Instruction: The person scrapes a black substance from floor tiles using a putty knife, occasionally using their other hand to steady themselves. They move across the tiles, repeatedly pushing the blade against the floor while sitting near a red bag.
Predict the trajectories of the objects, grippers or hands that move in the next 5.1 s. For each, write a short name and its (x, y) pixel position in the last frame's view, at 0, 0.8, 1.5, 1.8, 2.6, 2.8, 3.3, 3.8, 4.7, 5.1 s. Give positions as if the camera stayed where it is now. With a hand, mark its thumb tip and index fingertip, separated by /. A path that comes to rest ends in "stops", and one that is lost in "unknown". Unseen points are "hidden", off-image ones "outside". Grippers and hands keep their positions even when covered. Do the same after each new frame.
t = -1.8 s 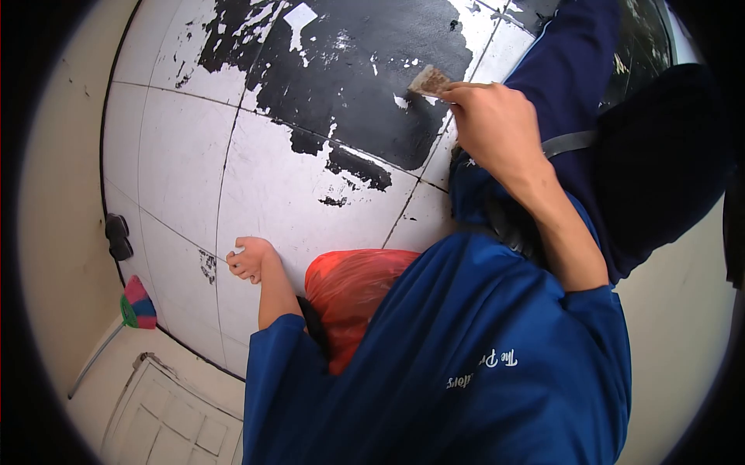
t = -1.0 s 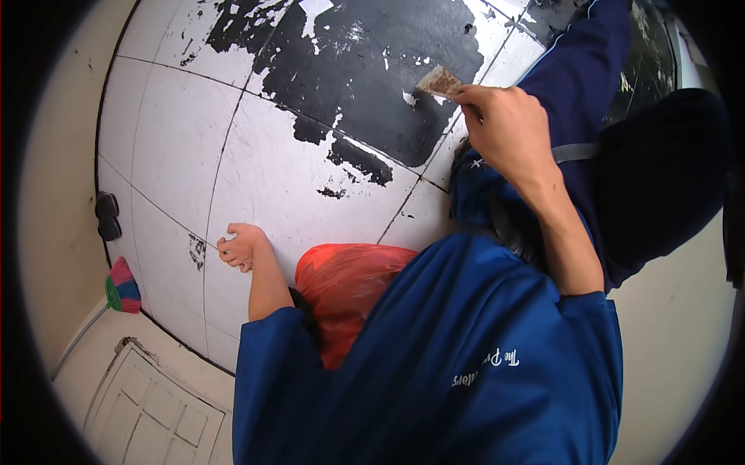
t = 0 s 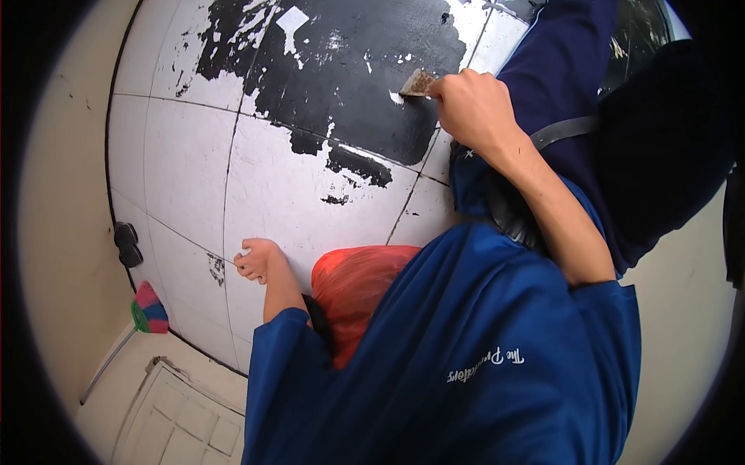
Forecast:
rusty metal putty knife: (423, 85) (418, 85) (416, 91) (421, 95) (419, 93) (417, 90) (417, 93) (416, 95) (428, 103) (417, 106)
right hand: (452, 101)/(448, 96) (449, 103)/(445, 99) (450, 109)/(443, 101) (453, 111)/(448, 105) (452, 108)/(449, 102) (453, 107)/(446, 100) (450, 107)/(442, 103) (447, 114)/(447, 112) (456, 117)/(446, 107) (444, 120)/(437, 111)

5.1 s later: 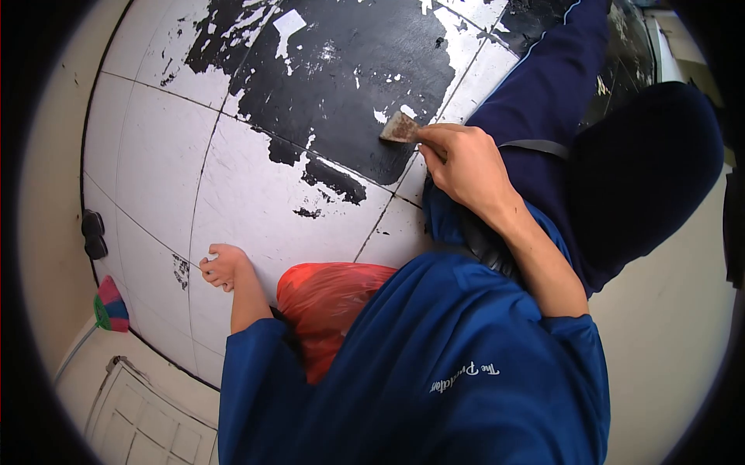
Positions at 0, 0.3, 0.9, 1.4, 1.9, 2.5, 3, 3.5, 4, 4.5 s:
rusty metal putty knife: (404, 129) (389, 117) (394, 120) (404, 116) (399, 118) (401, 119) (399, 123) (416, 107) (396, 125) (386, 93)
right hand: (429, 146)/(422, 136) (415, 135)/(413, 129) (420, 136)/(415, 130) (425, 129)/(421, 126) (423, 131)/(416, 128) (425, 132)/(419, 127) (418, 138)/(417, 129) (441, 133)/(438, 116) (425, 149)/(416, 134) (410, 122)/(404, 104)

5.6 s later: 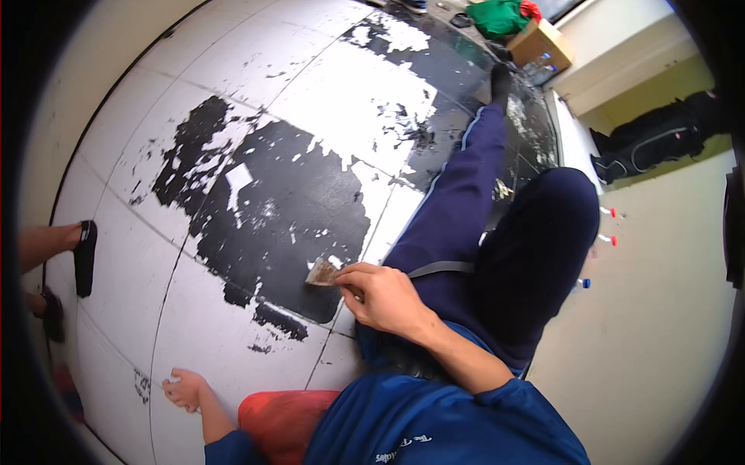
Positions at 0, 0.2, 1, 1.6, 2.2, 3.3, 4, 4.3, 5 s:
rusty metal putty knife: (326, 274) (324, 275) (332, 275) (328, 271) (333, 270) (332, 264) (331, 266) (368, 255) (351, 259)
right hand: (347, 289)/(342, 281) (346, 292)/(339, 282) (352, 286)/(346, 276) (347, 279)/(343, 272) (350, 278)/(344, 268) (351, 272)/(349, 268) (353, 290)/(345, 277) (391, 268)/(374, 257) (369, 278)/(360, 267)

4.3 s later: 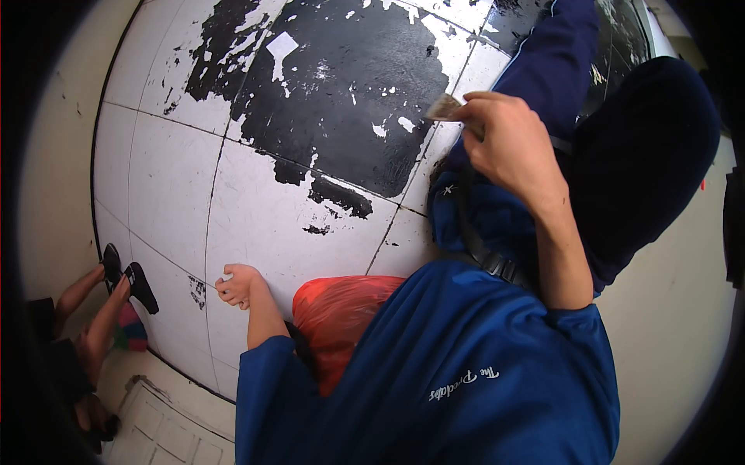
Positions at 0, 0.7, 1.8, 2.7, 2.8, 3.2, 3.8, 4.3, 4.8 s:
rusty metal putty knife: (448, 109) (425, 115) (400, 114) (395, 141) (383, 122) (380, 128) (395, 140) (389, 124) (396, 146)
right hand: (480, 128)/(457, 113) (449, 141)/(437, 126) (431, 139)/(422, 127) (435, 176)/(409, 149) (424, 156)/(403, 129) (416, 174)/(405, 150) (406, 185)/(409, 172) (411, 176)/(412, 163) (412, 193)/(411, 167)

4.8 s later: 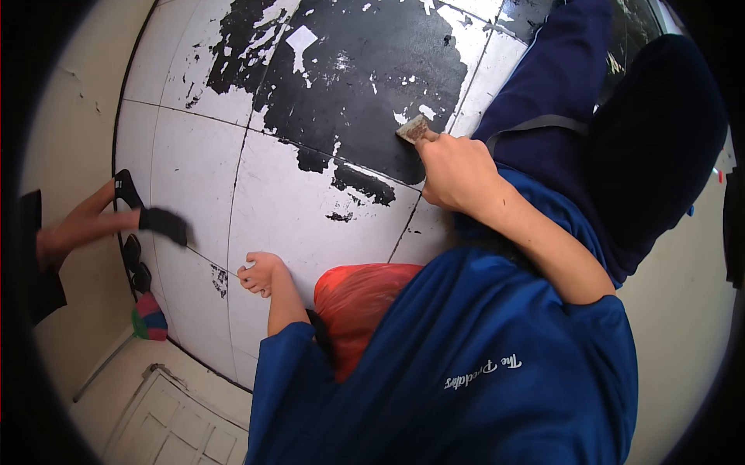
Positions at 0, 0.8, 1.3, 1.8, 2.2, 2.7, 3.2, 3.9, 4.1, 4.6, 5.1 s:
rusty metal putty knife: (417, 131) (408, 106) (404, 131) (415, 138) (420, 136) (416, 120) (419, 125) (406, 115) (419, 143) (419, 133) (412, 125)
left hand: (247, 261)/(241, 271) (247, 259)/(241, 269) (247, 260)/(241, 270) (247, 260)/(241, 270) (247, 259)/(241, 269) (255, 231)/(243, 232) (387, 162)/(363, 136) stops
right hand: (434, 177)/(432, 152) (435, 158)/(427, 128) (430, 178)/(416, 154) (424, 186)/(427, 172) (431, 188)/(430, 169) (448, 182)/(434, 148) (451, 187)/(430, 151) (432, 169)/(424, 143) (439, 188)/(433, 167) (446, 181)/(432, 156) (438, 175)/(420, 143)

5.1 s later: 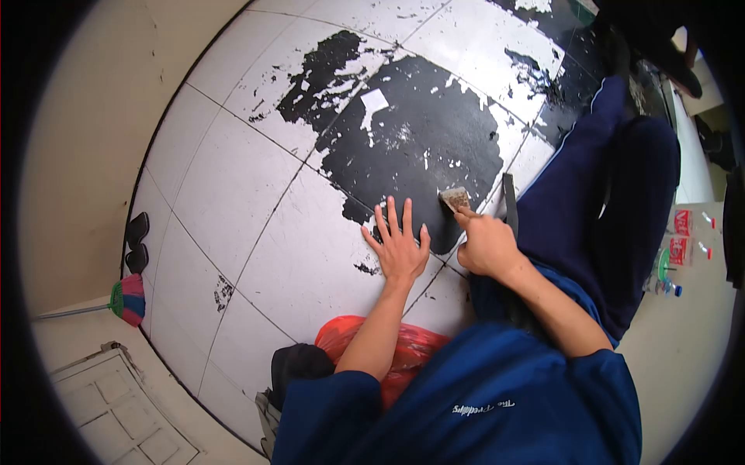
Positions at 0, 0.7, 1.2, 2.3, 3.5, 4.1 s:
rusty metal putty knife: (458, 201) (454, 209) (455, 226) (455, 218) (445, 212) (449, 216)
right hand: (470, 246)/(460, 217) (464, 255)/(460, 232) (469, 260)/(462, 237) (469, 252)/(464, 232) (461, 244)/(453, 221) (465, 244)/(455, 226)

